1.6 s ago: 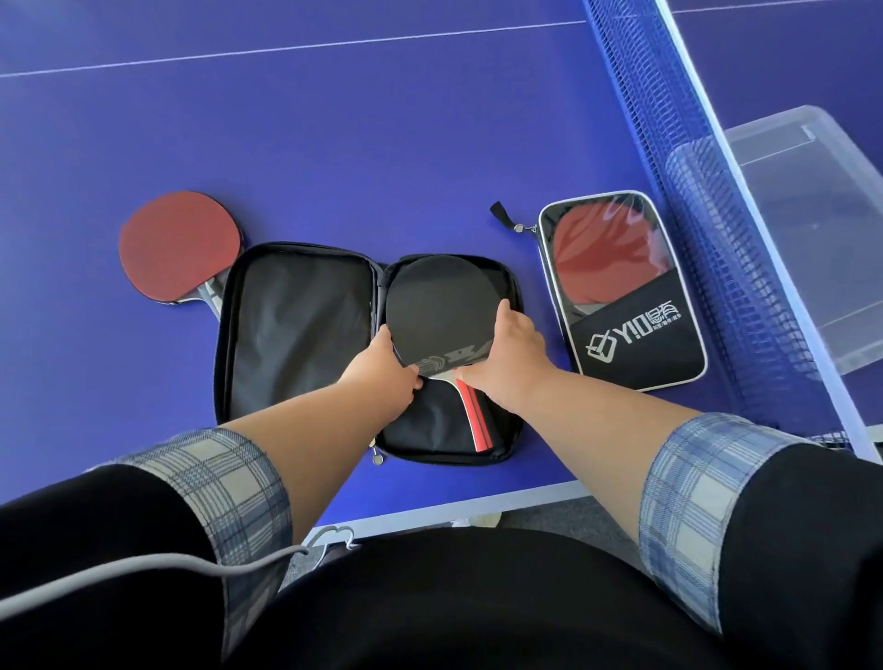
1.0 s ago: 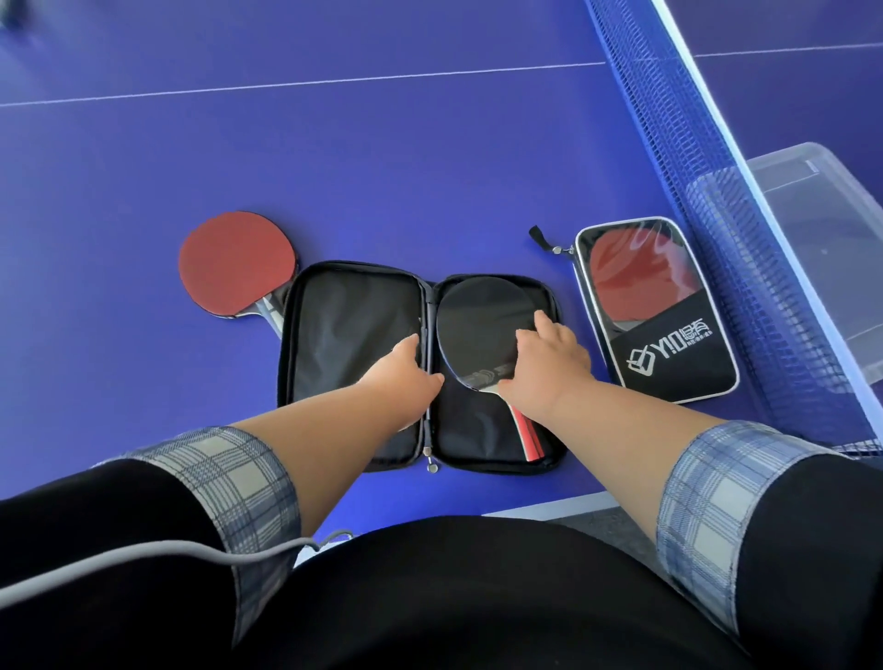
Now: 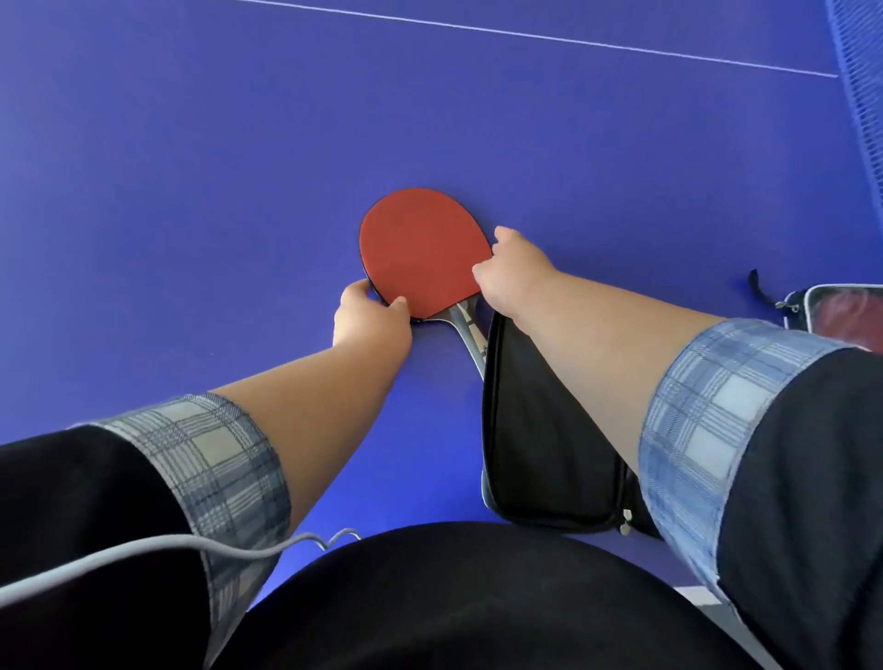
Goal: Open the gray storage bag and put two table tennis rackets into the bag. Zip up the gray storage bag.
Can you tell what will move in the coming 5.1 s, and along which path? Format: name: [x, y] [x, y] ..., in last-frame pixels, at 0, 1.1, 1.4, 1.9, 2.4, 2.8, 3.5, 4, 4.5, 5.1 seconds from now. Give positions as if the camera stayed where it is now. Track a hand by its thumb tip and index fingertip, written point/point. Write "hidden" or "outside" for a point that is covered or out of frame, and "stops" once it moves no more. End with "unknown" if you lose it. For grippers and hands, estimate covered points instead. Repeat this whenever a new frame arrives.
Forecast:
red-faced racket with gray handle: [428, 263] [589, 334] [714, 368] [711, 384] [706, 383] [721, 391] [721, 391] hidden hidden hidden
gray storage bag: [566, 435] [566, 435] [566, 435] [566, 435] [566, 435] [566, 435] [658, 411] [691, 399] [645, 400] [654, 395]
left hand: [395, 300]/[386, 283] [531, 331]/[529, 295] [634, 371]/[647, 340] [646, 377]/[637, 366] [640, 364]/[618, 345] [575, 370]/[547, 335] [612, 363]/[620, 386] [736, 443]/[761, 416] [691, 432]/[718, 400] [708, 422]/[719, 383]
right hand: [490, 273]/[474, 254] [623, 361]/[616, 342] [743, 395]/[743, 365] [722, 400]/[729, 385] [719, 395]/[740, 375] [688, 393]/[732, 348] [622, 400]/[620, 354] [814, 461]/[807, 465] [743, 451]/[744, 448] [725, 434]/[716, 415]

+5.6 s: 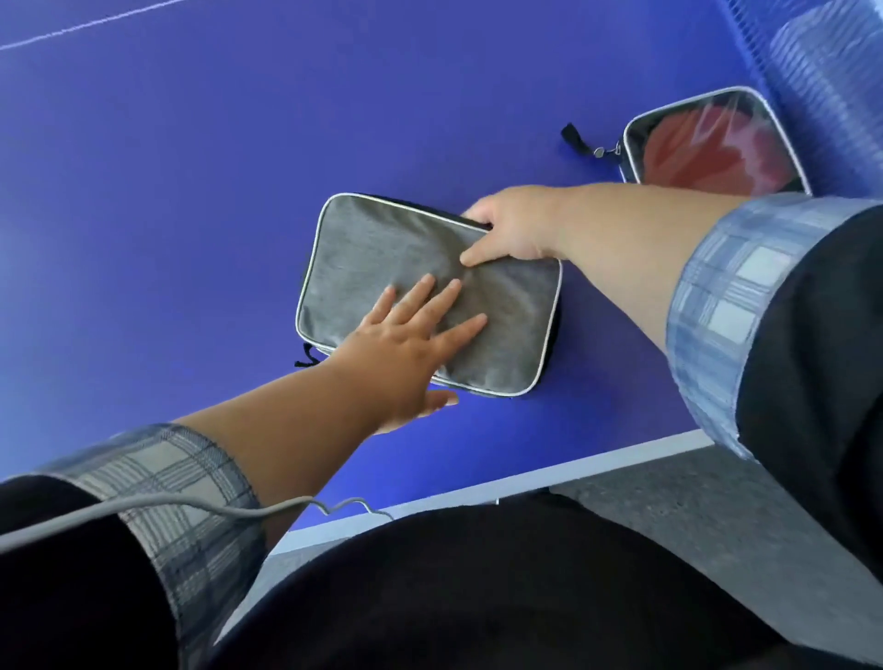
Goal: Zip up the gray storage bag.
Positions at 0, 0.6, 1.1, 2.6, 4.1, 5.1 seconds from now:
gray storage bag: [430, 293] [423, 287] [421, 288] [452, 288] [482, 334] [495, 321]
left hand: [460, 396]/[479, 309] [483, 315]/[491, 261] [484, 319]/[490, 266] [514, 326]/[499, 239] [507, 207]/[516, 215] [348, 289]/[360, 293]
right hand: [459, 261]/[459, 238] [515, 379]/[534, 389] [519, 388]/[521, 404] [496, 245]/[502, 212] [452, 269]/[508, 230] [452, 267]/[481, 228]

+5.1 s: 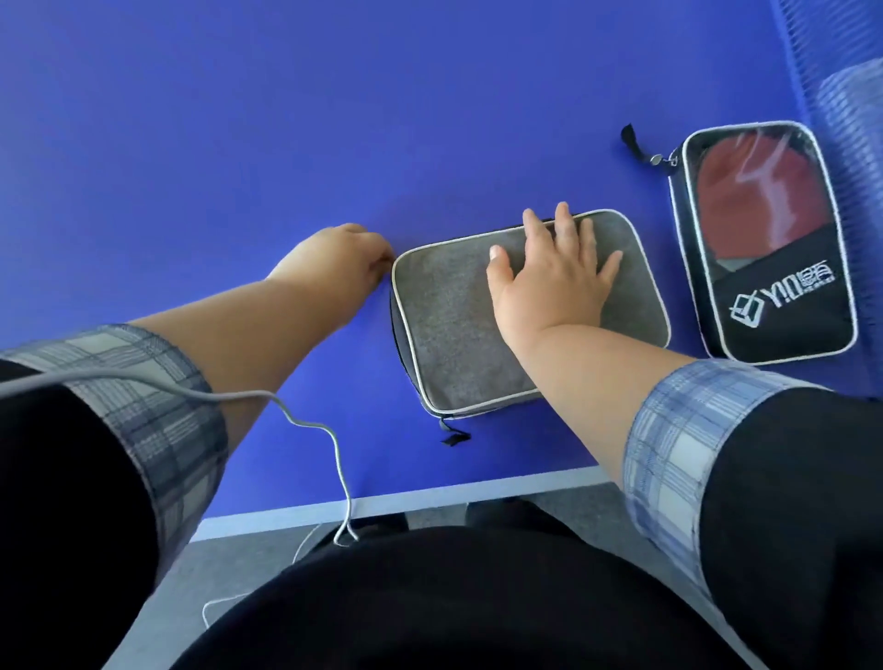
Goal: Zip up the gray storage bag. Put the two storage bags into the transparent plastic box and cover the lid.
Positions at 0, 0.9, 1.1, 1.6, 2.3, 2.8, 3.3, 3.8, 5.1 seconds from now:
gray storage bag: [527, 314] [528, 309] [529, 312] [535, 324] [565, 312] [817, 257] [870, 230] [794, 243] outside
black storage bag with clear window: [766, 244] [766, 244] [766, 244] [766, 244] [766, 244] [766, 244] hidden hidden outside
left hand: [379, 255]/[388, 261] [389, 371]/[387, 369] [418, 414]/[411, 416] [409, 423]/[408, 412] [440, 299]/[424, 259] [759, 14]/[628, 117] outside/[875, 32] [849, 148]/[800, 125] outside
right hand: [497, 250]/[529, 215] [444, 335]/[435, 262] [445, 335]/[436, 262] [474, 321]/[477, 242] [658, 298]/[656, 303] outside outside/[873, 323] [825, 313]/[806, 359] outside

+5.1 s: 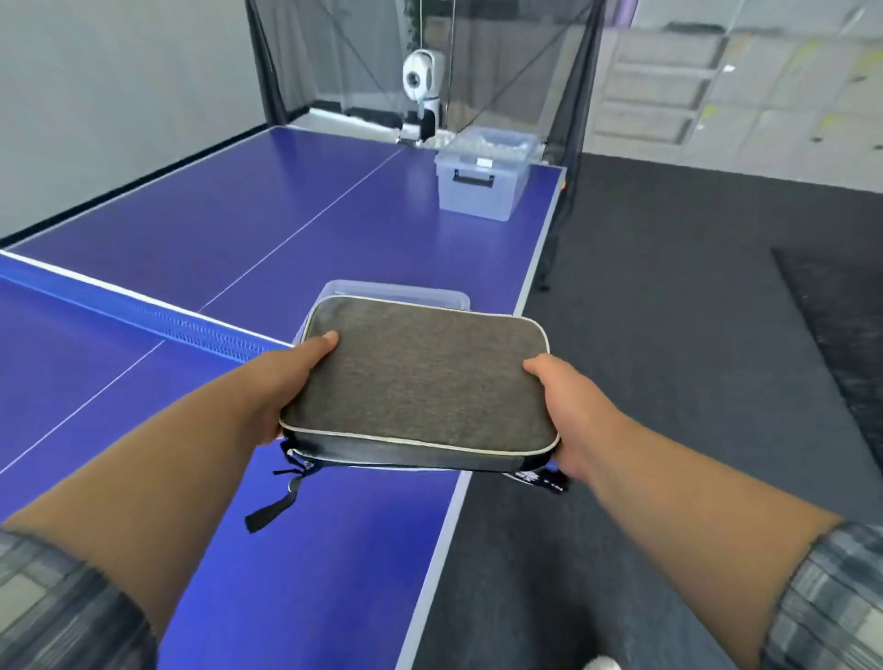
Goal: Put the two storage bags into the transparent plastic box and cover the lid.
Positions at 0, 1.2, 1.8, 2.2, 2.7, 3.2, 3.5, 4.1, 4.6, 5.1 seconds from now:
gray storage bag: [425, 380] [742, 200] [649, 145] [610, 119] [534, 96] [485, 124] [489, 155] [491, 177] stops
black storage bag with clear window: [421, 468] [761, 251] [664, 175] [626, 145] [548, 120] hidden hidden hidden hidden hidden
left hand: [340, 335]/[338, 365] [672, 179]/[661, 203] [602, 130]/[593, 154] [569, 117]/[562, 141] [501, 99]/[500, 113] [466, 136]/[463, 149] [472, 168]/[472, 179] [479, 190]/[475, 199] [477, 145]/[468, 144] [475, 237]/[450, 244]
right hand: [527, 368]/[516, 365] [815, 179]/[801, 190] [692, 142]/[680, 137] [632, 109]/[623, 105] [548, 88]/[544, 84] [491, 115]/[482, 119] [493, 146]/[486, 152] [492, 168]/[487, 174] [473, 145]/[459, 141] [461, 209]/[441, 204]

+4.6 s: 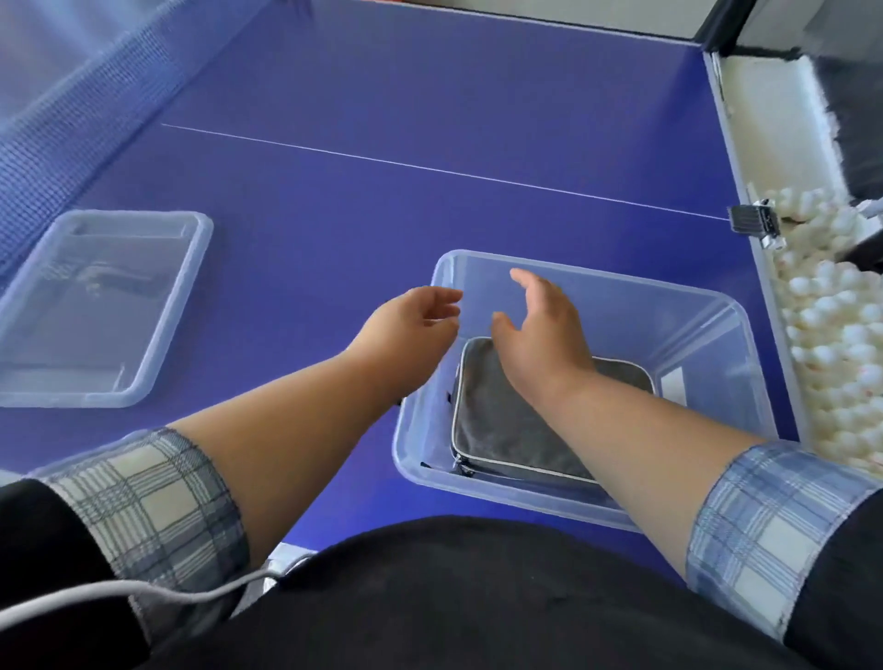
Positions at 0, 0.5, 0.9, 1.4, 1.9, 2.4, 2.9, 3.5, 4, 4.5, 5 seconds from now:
transparent plastic lid: [94, 307] [94, 307] [94, 307] [88, 306] [69, 282] [133, 241] [288, 254] [538, 356] [598, 360] [585, 376] [576, 379]
left hand: [452, 314]/[459, 290] [90, 366]/[97, 326] [27, 429]/[62, 391] [80, 410]/[112, 393] [75, 365]/[95, 339] [134, 282]/[152, 266] [317, 345]/[343, 325] [747, 487]/[743, 420] [767, 582]/[817, 468] [748, 549]/[802, 466] [740, 442]/[738, 368]
right hand: [500, 312]/[514, 273] [180, 324]/[228, 287] [103, 379]/[155, 360] [124, 369]/[133, 378] [105, 331]/[118, 319] [120, 250]/[129, 239] [408, 304]/[395, 283] [765, 328]/[716, 344] [754, 359]/[772, 337] [743, 356]/[751, 328] [728, 381]/[726, 394]

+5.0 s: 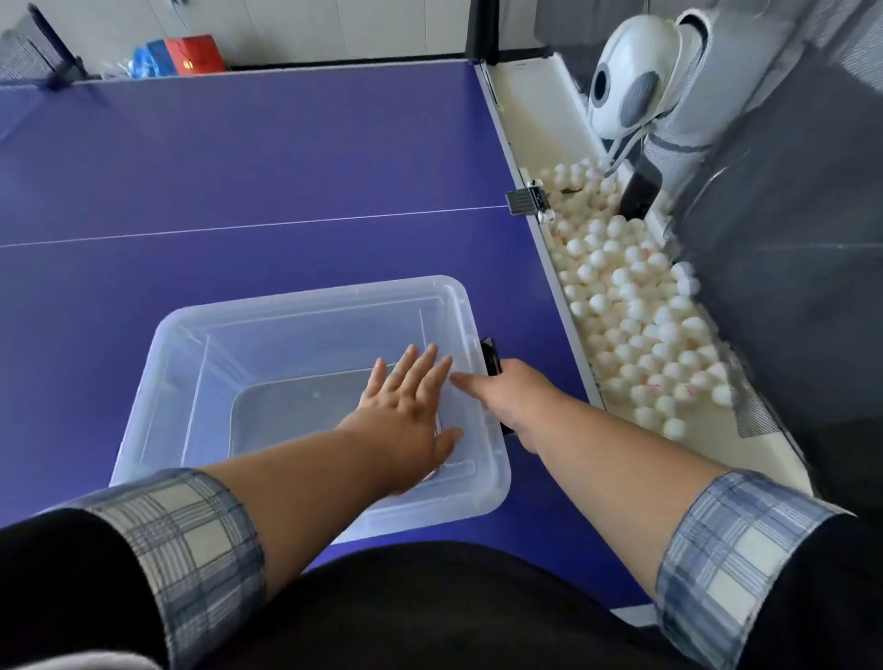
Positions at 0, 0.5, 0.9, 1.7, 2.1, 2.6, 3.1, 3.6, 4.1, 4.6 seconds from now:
left hand: [459, 422]/[448, 353] [457, 414]/[456, 355] [453, 408]/[447, 352] [148, 437]/[119, 388] [124, 439]/[130, 441] [120, 376]/[157, 400] [141, 369]/[155, 403] [141, 370]/[132, 405] [144, 391]/[139, 399] [173, 407]/[142, 382]
right hand: [446, 367]/[476, 374] [466, 377]/[483, 329] [449, 391]/[475, 341] [243, 423]/[275, 356] [148, 396]/[183, 358] [179, 385]/[211, 347] [188, 382]/[218, 344] [194, 382]/[217, 344] [157, 367]/[212, 345] [158, 374]/[203, 337]

